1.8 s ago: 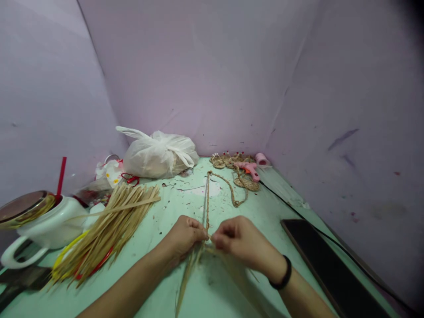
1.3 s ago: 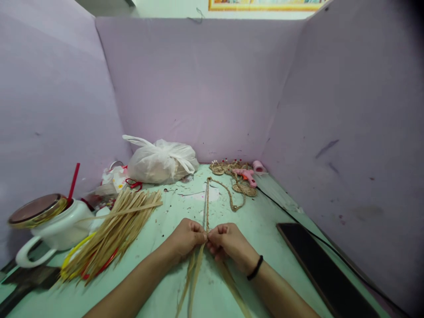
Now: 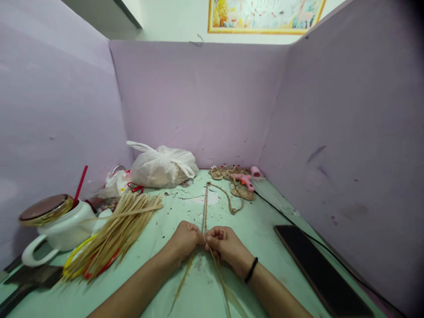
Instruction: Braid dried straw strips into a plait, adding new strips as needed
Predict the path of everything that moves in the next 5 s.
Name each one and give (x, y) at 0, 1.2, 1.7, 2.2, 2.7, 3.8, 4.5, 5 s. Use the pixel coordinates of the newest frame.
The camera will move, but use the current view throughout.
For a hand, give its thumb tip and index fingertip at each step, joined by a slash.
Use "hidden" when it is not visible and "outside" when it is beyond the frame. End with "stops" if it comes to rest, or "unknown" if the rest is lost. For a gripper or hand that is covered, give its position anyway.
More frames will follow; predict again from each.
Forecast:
left hand: (204, 243)/(204, 245) (207, 241)/(205, 244) (206, 243)/(206, 245) (207, 242)/(205, 243) (206, 240)/(204, 240) (203, 245)/(203, 247) (200, 246)/(200, 250) (212, 266)/(211, 269)
right hand: (205, 241)/(206, 243) (235, 284)/(237, 291) (238, 290)/(239, 295) (233, 261)/(231, 259) (209, 241)/(212, 248) (208, 256)/(205, 260) (206, 242)/(210, 245) (204, 240)/(208, 244)

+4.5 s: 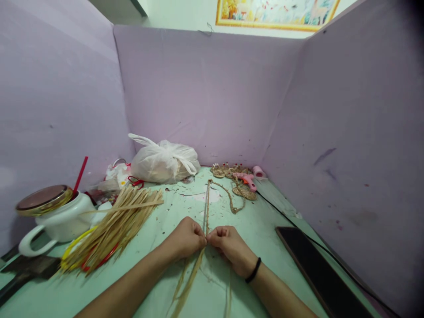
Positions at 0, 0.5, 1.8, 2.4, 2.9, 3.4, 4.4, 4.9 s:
left hand: (201, 243)/(201, 248) (212, 264)/(211, 267) (203, 244)/(202, 245) (201, 246)/(200, 253) (209, 259)/(206, 267) (205, 246)/(204, 251) (205, 250)/(205, 246) unknown
right hand: (207, 240)/(211, 243) (205, 238)/(209, 242) (204, 245)/(207, 256) (209, 246)/(213, 249) (206, 245)/(209, 245) (206, 248)/(208, 247) (205, 214)/(204, 217) (146, 201)/(147, 203)

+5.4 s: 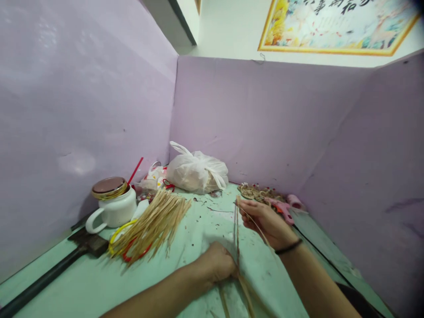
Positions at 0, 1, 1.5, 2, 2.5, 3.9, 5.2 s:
flat dried straw strip: (258, 228) outside (281, 314) outside outside outside outside
right hand: (236, 207)/(238, 210) (253, 275)/(249, 283) (252, 278)/(249, 280) (253, 290)/(244, 295) (264, 295)/(246, 289) (247, 278)/(249, 275) (249, 288)/(245, 296)

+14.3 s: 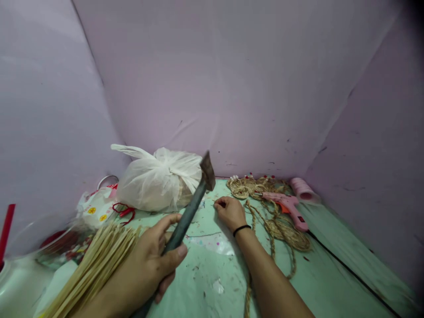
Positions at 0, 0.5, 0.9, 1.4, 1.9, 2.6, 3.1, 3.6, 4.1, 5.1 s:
dark-handled hammer: (182, 230) (198, 223) (197, 222) (196, 222) (198, 223) (199, 222) (200, 223) (198, 218) (200, 223) (189, 221)
left hand: (192, 243)/(187, 217) (213, 226)/(207, 220) (211, 226)/(205, 216) (211, 228)/(208, 222) (211, 229)/(206, 219) (211, 230)/(207, 217) (213, 230)/(209, 217) (211, 227)/(205, 213) (211, 229)/(207, 216) (202, 228)/(197, 214)

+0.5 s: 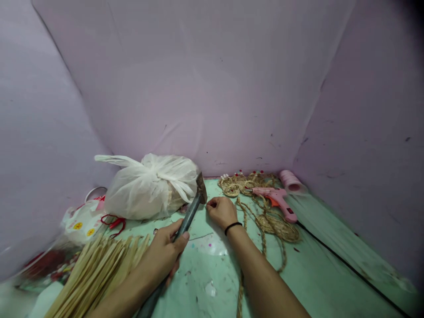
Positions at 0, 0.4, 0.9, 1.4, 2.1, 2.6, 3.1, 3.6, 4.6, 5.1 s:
dark-handled hammer: (184, 227) (184, 226) (183, 226) (185, 227) (186, 226) (187, 226) (185, 221) (187, 227) (175, 226) (174, 229)
left hand: (197, 229)/(196, 223) (196, 229)/(194, 219) (196, 231)/(197, 225) (196, 232)/(194, 222) (197, 232)/(196, 220) (199, 232)/(198, 219) (196, 229)/(194, 215) (196, 232)/(195, 219) (187, 232)/(185, 217) (184, 234)/(184, 218)

